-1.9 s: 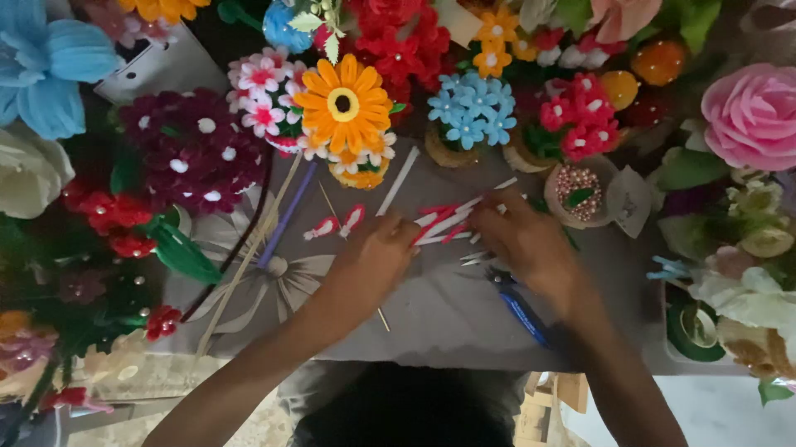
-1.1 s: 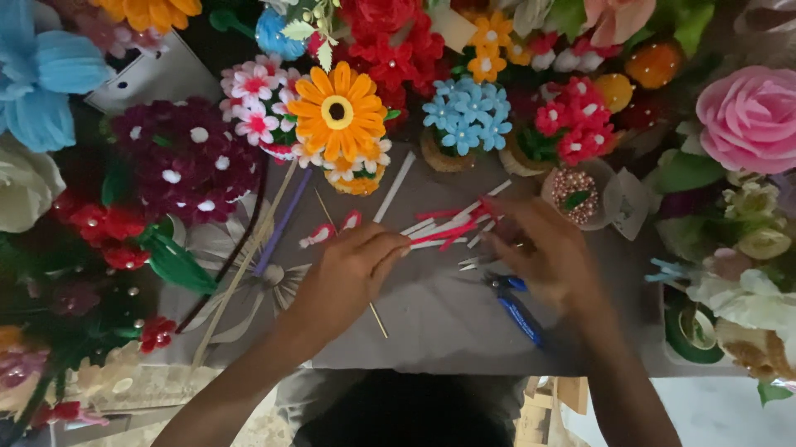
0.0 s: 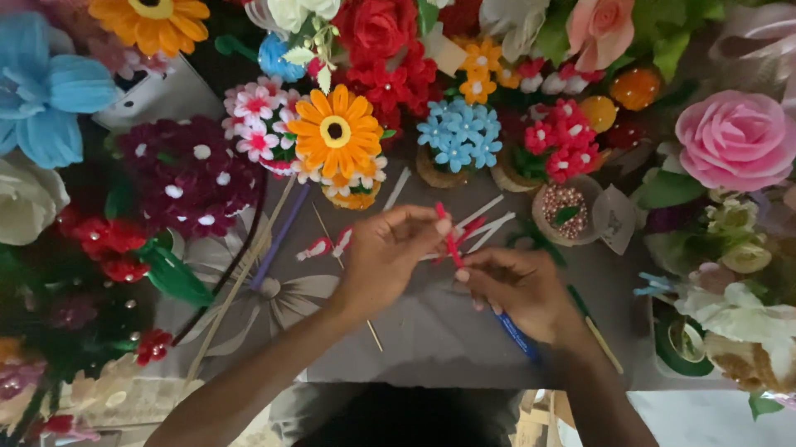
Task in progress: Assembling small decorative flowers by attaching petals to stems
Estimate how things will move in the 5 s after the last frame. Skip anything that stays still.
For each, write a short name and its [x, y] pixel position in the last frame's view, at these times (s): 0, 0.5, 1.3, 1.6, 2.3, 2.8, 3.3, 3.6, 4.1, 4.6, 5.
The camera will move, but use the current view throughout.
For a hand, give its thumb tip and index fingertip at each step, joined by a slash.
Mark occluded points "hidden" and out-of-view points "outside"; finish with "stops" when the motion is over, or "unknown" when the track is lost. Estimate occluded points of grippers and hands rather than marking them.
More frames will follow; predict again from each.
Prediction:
red pipe cleaner piece: [449, 236] [442, 231] [457, 252] [457, 254] [462, 251] [465, 255] [466, 259] [465, 254] [462, 250] [463, 248] [468, 243]
left hand: [453, 226]/[451, 220] [445, 207]/[442, 201] [461, 251]/[465, 239] [463, 253]/[465, 243] [461, 250]/[464, 248] [462, 259]/[462, 258] [458, 262]/[462, 260] [456, 259]/[461, 256] [457, 254]/[460, 251] [459, 248]/[465, 242] [464, 248]/[466, 241]
right hand: [466, 279]/[463, 263] [476, 263]/[475, 250] [470, 243]/[475, 238] [473, 244]/[477, 238] [471, 254]/[476, 245] [465, 264]/[472, 258] [466, 264]/[472, 255] [467, 258]/[471, 257] [470, 250]/[468, 251] [471, 246]/[468, 243] [479, 247]/[474, 241]

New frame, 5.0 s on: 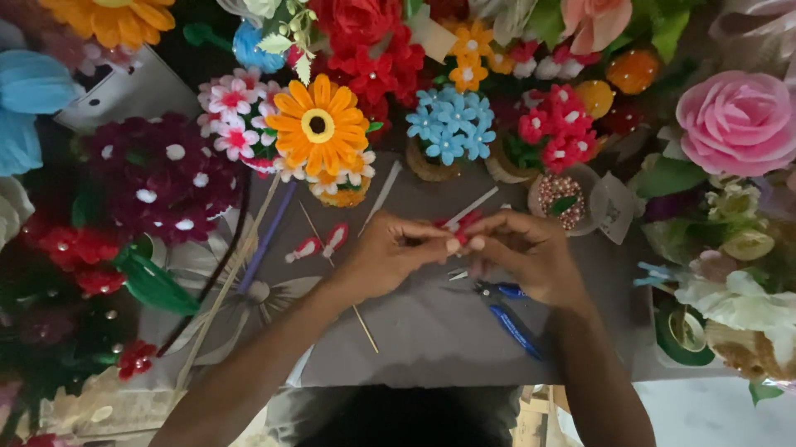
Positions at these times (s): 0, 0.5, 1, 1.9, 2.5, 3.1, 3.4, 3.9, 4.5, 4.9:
red pipe cleaner piece: [461, 240] [461, 255] [457, 237] [449, 249] [455, 281] stops
white pipe cleaner piece: [475, 204] [475, 204] [475, 204] [475, 204] [462, 216] [445, 228] [436, 221] [439, 227] [447, 242] [447, 245]
left hand: [457, 245]/[460, 237] [454, 261]/[457, 251] [455, 252]/[455, 237] [437, 233]/[444, 230] [429, 240]/[431, 236] [437, 222]/[440, 217] [432, 213]/[435, 214] [437, 220]/[439, 219] [451, 236]/[454, 236] [447, 241]/[451, 240]
right hand: [473, 243]/[469, 237] [467, 257]/[463, 250] [477, 233]/[478, 227] [474, 243]/[465, 236] [501, 230]/[493, 217] [454, 254]/[449, 239] [453, 263]/[450, 254] [457, 234]/[455, 216] [459, 233]/[461, 208] [455, 232]/[458, 218]

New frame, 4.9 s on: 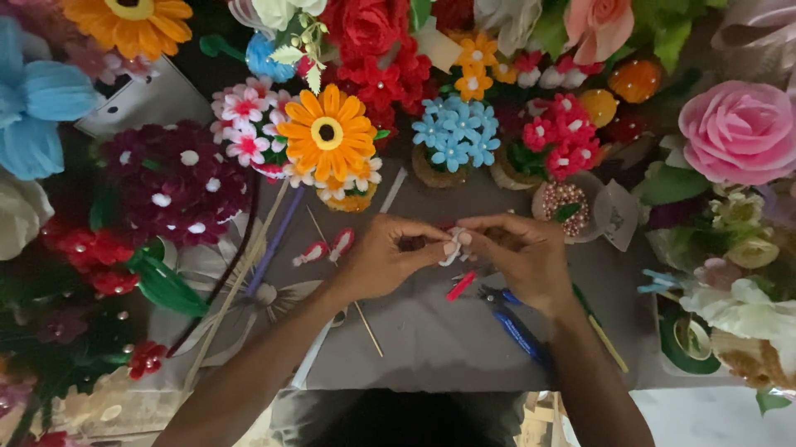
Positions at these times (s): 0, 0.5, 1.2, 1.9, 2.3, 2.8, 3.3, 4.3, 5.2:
white pipe cleaner piece: [453, 250] [457, 244] [452, 241] [458, 235] [456, 237] [440, 268] stops
white pipe cleaner piece: [493, 221] [493, 221] [493, 221] [493, 221] [493, 221] [493, 221] [465, 237] [448, 257] [432, 226]
left hand: [452, 245]/[457, 244] [453, 238]/[457, 249] [449, 241]/[450, 254] [441, 244]/[453, 231] [436, 241]/[449, 239] [413, 258]/[415, 260] [412, 260]/[412, 257] [448, 231]/[451, 224] [431, 218]/[435, 221]
right hand: [460, 237]/[463, 223] [461, 237]/[461, 229] [462, 248]/[457, 235] [479, 232]/[475, 230] [477, 235]/[471, 232] [469, 260]/[459, 251] [468, 257]/[462, 248] [445, 249]/[453, 223] [462, 244]/[460, 233]

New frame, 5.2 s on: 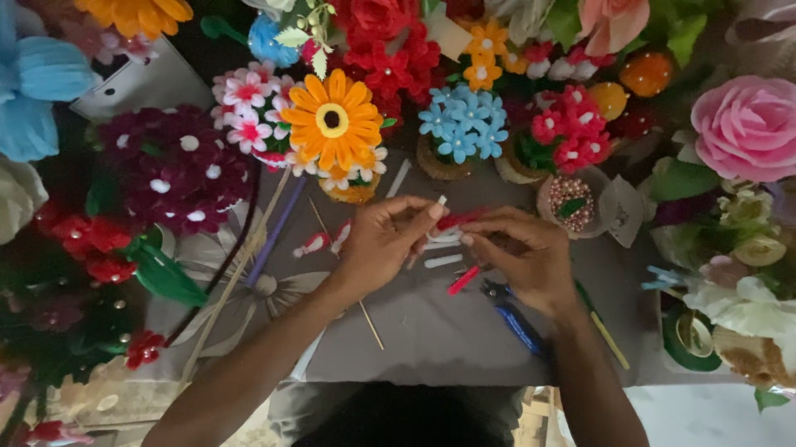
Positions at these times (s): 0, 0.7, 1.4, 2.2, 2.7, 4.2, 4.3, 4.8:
white pipe cleaner piece: [440, 219] [460, 245] [462, 239] [465, 234] [472, 234] [464, 213] [471, 220] [502, 199]
left hand: [436, 211]/[440, 215] [463, 238]/[466, 242] [461, 241]/[464, 247] [456, 241]/[466, 220] [449, 236]/[458, 230] [448, 223]/[442, 219] [449, 228]/[446, 222] [474, 287]/[468, 282]
right hand: [467, 238]/[465, 227] [465, 240]/[473, 212] [471, 249]/[471, 230] [482, 230]/[483, 225] [484, 230]/[485, 226] [467, 248]/[459, 226] [462, 245]/[457, 231] [494, 212]/[496, 205]

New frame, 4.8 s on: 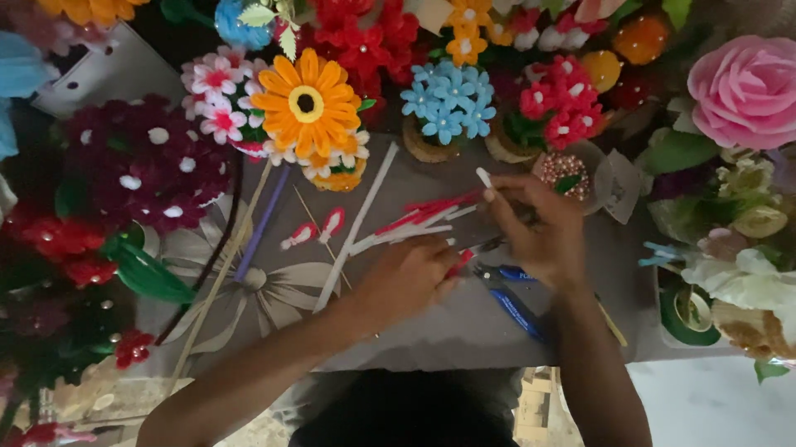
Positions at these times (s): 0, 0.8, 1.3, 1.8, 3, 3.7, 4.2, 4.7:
red pipe cleaner piece: [460, 262] [445, 209] [444, 210] [440, 203] [436, 204] [417, 190] [429, 185] [422, 183]
white pipe cleaner piece: [485, 179] [468, 192] [456, 204] [446, 219] [442, 222] [436, 215] stops
left hand: [465, 271]/[459, 265] [447, 222]/[446, 215] [445, 218]/[443, 216] [438, 211]/[437, 210] [444, 213]/[441, 199] [426, 189]/[423, 190] [454, 206]/[446, 200] [438, 202]/[437, 197]
right hand: [482, 193]/[485, 185] [469, 200]/[471, 204] [458, 210]/[457, 210] [447, 224]/[442, 227] [450, 232]/[442, 230] [443, 226]/[433, 217] [447, 217]/[441, 212] [447, 219]/[439, 217]

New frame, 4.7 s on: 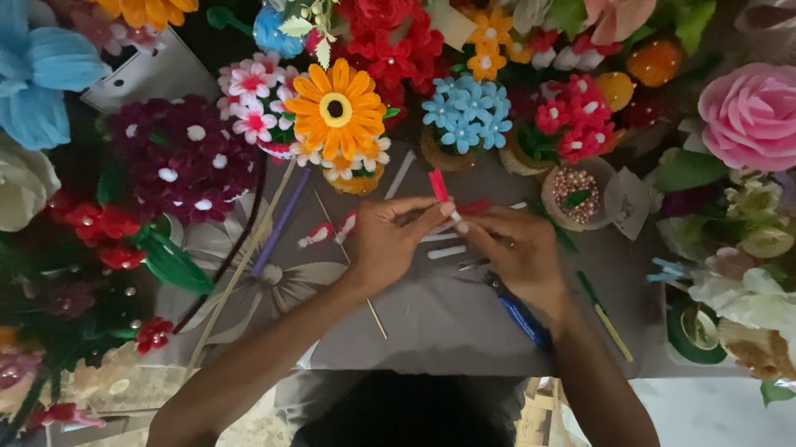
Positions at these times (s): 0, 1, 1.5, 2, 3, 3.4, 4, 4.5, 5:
red pipe cleaner piece: [439, 189] [446, 190] [456, 195] [457, 200] [464, 212] [470, 201] [471, 209] [470, 221] [474, 228]
white pipe cleaner piece: [445, 252] [456, 232] [462, 221] [465, 229] [479, 216] [466, 230] [460, 243] [464, 258] [450, 257]
white pipe cleaner piece: [455, 217] [449, 239] [454, 240] [448, 246] [443, 256] [451, 245] [452, 253] [444, 263] [440, 255]
left hand: [454, 207]/[453, 203] [455, 215]/[448, 215] [463, 215]/[460, 217] [453, 220]/[453, 229] [459, 235]/[457, 238] [457, 221]/[456, 214] [458, 226]/[460, 215] [475, 240]/[472, 233] [471, 243]/[469, 233]
right hand: [461, 225]/[454, 222] [464, 252]/[462, 239] [461, 230]/[467, 218] [465, 230]/[468, 226] [486, 210]/[482, 209] [469, 223]/[469, 219] [477, 219]/[478, 212] [473, 216]/[472, 220] [485, 213]/[484, 228]

